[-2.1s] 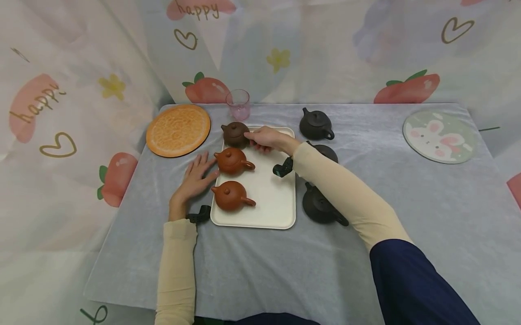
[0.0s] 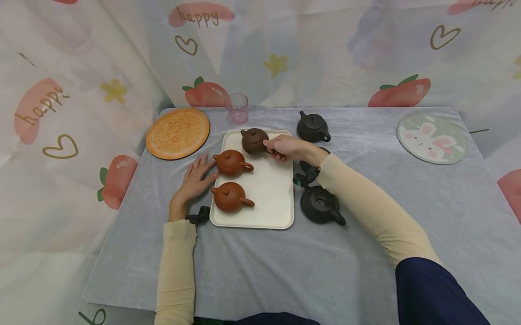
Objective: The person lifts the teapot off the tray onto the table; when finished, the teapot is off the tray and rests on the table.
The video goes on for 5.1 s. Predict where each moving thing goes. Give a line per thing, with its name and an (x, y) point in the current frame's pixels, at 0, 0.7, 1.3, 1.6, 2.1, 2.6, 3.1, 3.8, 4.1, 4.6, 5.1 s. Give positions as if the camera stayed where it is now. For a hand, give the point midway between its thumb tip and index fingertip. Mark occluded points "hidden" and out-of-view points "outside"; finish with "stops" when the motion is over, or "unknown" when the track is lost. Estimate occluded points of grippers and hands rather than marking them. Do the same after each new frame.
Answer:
dark brown clay teapot: (255, 141) (258, 147) (262, 154) (263, 157) (264, 166) (266, 173) (269, 180) (272, 192) (274, 199) (278, 212) (285, 222)
right hand: (268, 147) (274, 153) (280, 160) (282, 164) (285, 173) (288, 181) (291, 190) (297, 201) (300, 208) (306, 221) (315, 233)

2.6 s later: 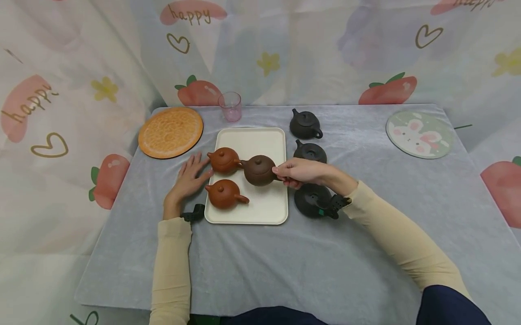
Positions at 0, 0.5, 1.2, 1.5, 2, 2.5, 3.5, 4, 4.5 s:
dark brown clay teapot: (260, 170) (263, 176) (266, 187) (268, 195) (272, 207) (279, 217) (315, 233) (330, 241) (345, 242)
right hand: (282, 177) (285, 186) (290, 196) (294, 203) (300, 216) (309, 227) (348, 248) (366, 260) (381, 263)

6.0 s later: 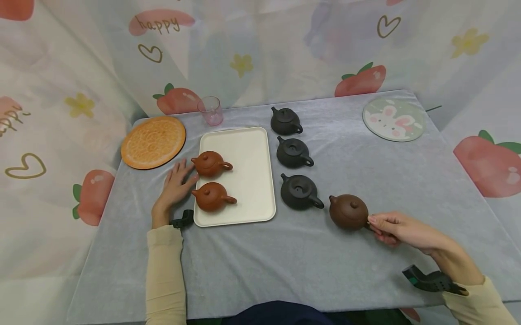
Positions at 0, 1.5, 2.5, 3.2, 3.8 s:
dark brown clay teapot: (348, 211) (345, 195) (345, 185) (341, 179) (339, 172)
right hand: (380, 230) (371, 212) (369, 201) (364, 193) (359, 185)

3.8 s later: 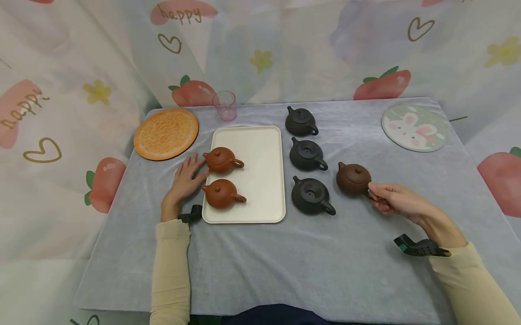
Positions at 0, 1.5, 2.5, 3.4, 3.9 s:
dark brown clay teapot: (354, 179) (350, 159) (349, 144) (344, 132) (340, 126)
right hand: (375, 194) (368, 171) (365, 156) (358, 141) (353, 135)

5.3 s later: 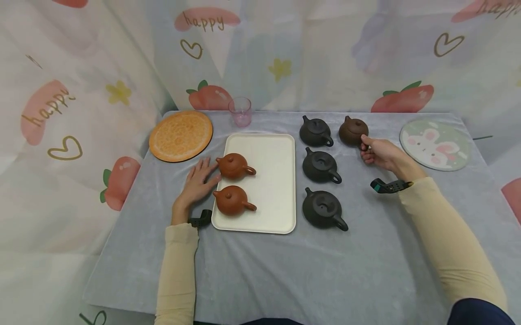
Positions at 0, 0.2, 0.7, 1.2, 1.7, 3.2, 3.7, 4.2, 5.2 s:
right hand: (365, 142) (364, 141) (365, 140) (375, 151) (377, 169) (351, 226) (331, 234) (307, 227) (283, 194)

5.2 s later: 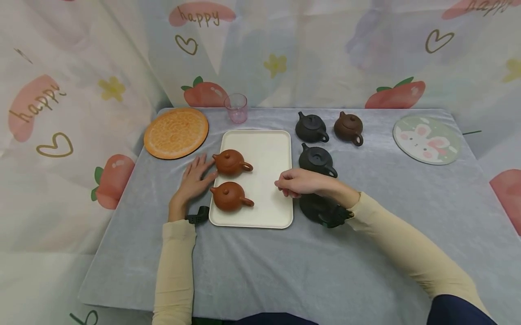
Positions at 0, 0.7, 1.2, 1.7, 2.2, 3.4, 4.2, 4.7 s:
reddish-orange clay teapot: (230, 162) (230, 162) (230, 162) (230, 162) (229, 162) (231, 161) (239, 161) (247, 165)
right hand: (281, 190) (266, 177) (257, 167) (246, 168) (245, 169) (246, 169) (255, 170) (266, 174)

